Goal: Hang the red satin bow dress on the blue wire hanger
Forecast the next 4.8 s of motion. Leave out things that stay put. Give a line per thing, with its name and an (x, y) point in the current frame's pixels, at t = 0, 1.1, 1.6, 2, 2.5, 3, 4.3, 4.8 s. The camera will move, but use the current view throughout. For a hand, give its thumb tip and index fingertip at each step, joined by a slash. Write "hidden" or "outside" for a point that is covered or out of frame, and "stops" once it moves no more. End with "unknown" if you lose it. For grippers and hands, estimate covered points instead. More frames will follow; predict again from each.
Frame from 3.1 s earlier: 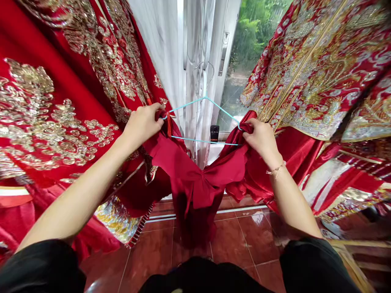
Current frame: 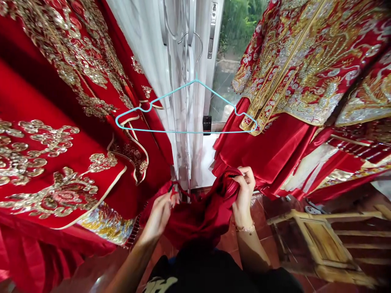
red satin bow dress: (202, 218) (201, 222) (195, 227) (204, 199) (200, 182) (190, 188) (194, 193) (199, 187)
left hand: (173, 192)/(174, 202) (195, 190)/(193, 193) (199, 188)/(195, 192) (132, 170)/(131, 155) (121, 122)/(117, 112) (120, 111)/(120, 113) unknown
right hand: (233, 177)/(238, 178) (224, 185)/(228, 178) (196, 204)/(193, 185) (261, 161)/(257, 145) (254, 124)/(246, 115) (240, 122)/(240, 121) (230, 166)/(231, 166) (256, 158)/(248, 156)

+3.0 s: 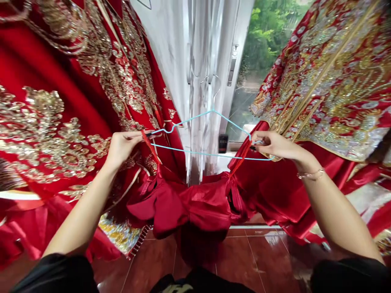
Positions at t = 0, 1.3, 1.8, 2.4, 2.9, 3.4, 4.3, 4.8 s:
red satin bow dress: (194, 210) (201, 214) (205, 210) (205, 202) (200, 208) (208, 198) (215, 200) (209, 192)
right hand: (253, 148)/(254, 147) (242, 191)/(243, 191) (273, 188)/(263, 183) (280, 147)/(296, 129) (245, 208)/(237, 201) (271, 170)/(280, 167) (273, 170)/(266, 161) (268, 142)/(274, 146)

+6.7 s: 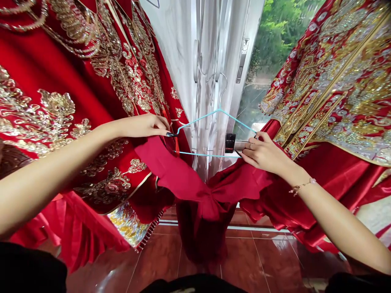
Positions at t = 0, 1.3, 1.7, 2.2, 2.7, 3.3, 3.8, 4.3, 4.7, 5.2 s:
red satin bow dress: (205, 199) (210, 199) (215, 198) (216, 200) (216, 202) (214, 200) stops
left hand: (171, 131)/(160, 137) (187, 129)/(191, 121) (184, 149)/(187, 144) (185, 145)/(185, 145) (188, 145)/(186, 146) (174, 145)/(182, 152) (176, 148)/(171, 155) (167, 146)/(171, 157) (166, 149)/(172, 154) (179, 152)/(166, 150)
right hand: (239, 153)/(246, 156) (197, 151)/(191, 140) (259, 158)/(254, 159) (268, 135)/(267, 144) (248, 135)/(245, 140) (267, 147)/(247, 150) (256, 146)/(251, 152) unknown

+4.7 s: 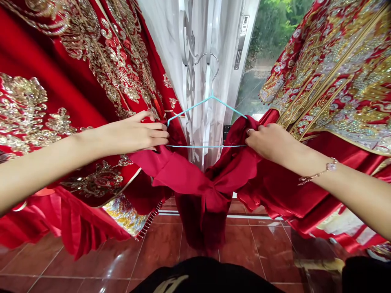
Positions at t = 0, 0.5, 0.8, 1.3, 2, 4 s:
red satin bow dress: (206, 191) (207, 191) (210, 184) (209, 200) (194, 214) (196, 224)
blue wire hanger: (211, 124) (211, 124) (211, 124) (211, 124) (207, 127) (200, 138)
left hand: (157, 141)/(164, 146) (170, 144)/(157, 142) (149, 145)/(144, 135) (171, 142)/(155, 143) (169, 145)/(167, 148) (200, 240)/(207, 239)
right hand: (254, 139)/(252, 145) (260, 140)/(255, 143) (280, 145)/(279, 148) (272, 167)/(271, 171) (267, 179)/(255, 176) (222, 214)/(215, 213)

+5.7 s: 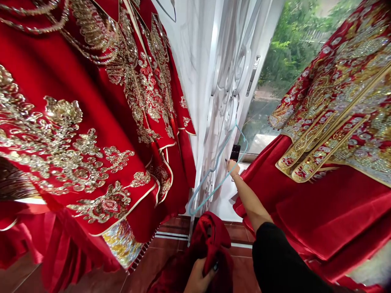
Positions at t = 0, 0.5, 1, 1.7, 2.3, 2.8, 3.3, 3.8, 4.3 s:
red satin bow dress: (205, 252) (205, 254) (203, 260) (200, 268) (201, 270) (207, 277) (198, 282) (203, 280) (192, 283)
blue wire hanger: (223, 165) (223, 165) (223, 165) (223, 165) (223, 165) (223, 165) (226, 160) (258, 141) (227, 148)

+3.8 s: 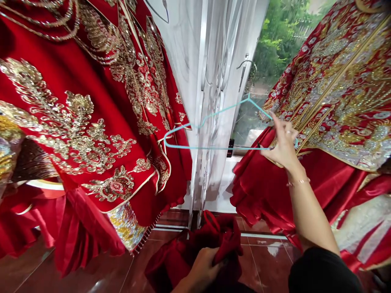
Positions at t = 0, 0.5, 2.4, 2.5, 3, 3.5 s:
red satin bow dress: (199, 248) (189, 251) (177, 249) (176, 247) (175, 247) (180, 256)
blue wire hanger: (238, 127) (210, 130) (206, 138) stops
left hand: (226, 264)/(219, 267) (213, 267)/(205, 268) (200, 276)/(203, 278) (199, 273)/(202, 276) (198, 270)/(201, 274) (201, 276)/(206, 278)
right hand: (256, 148)/(270, 116) (232, 149)/(251, 114) (207, 237)/(205, 226) (205, 233)/(203, 230) (194, 220)/(191, 214) (227, 235)/(228, 236)

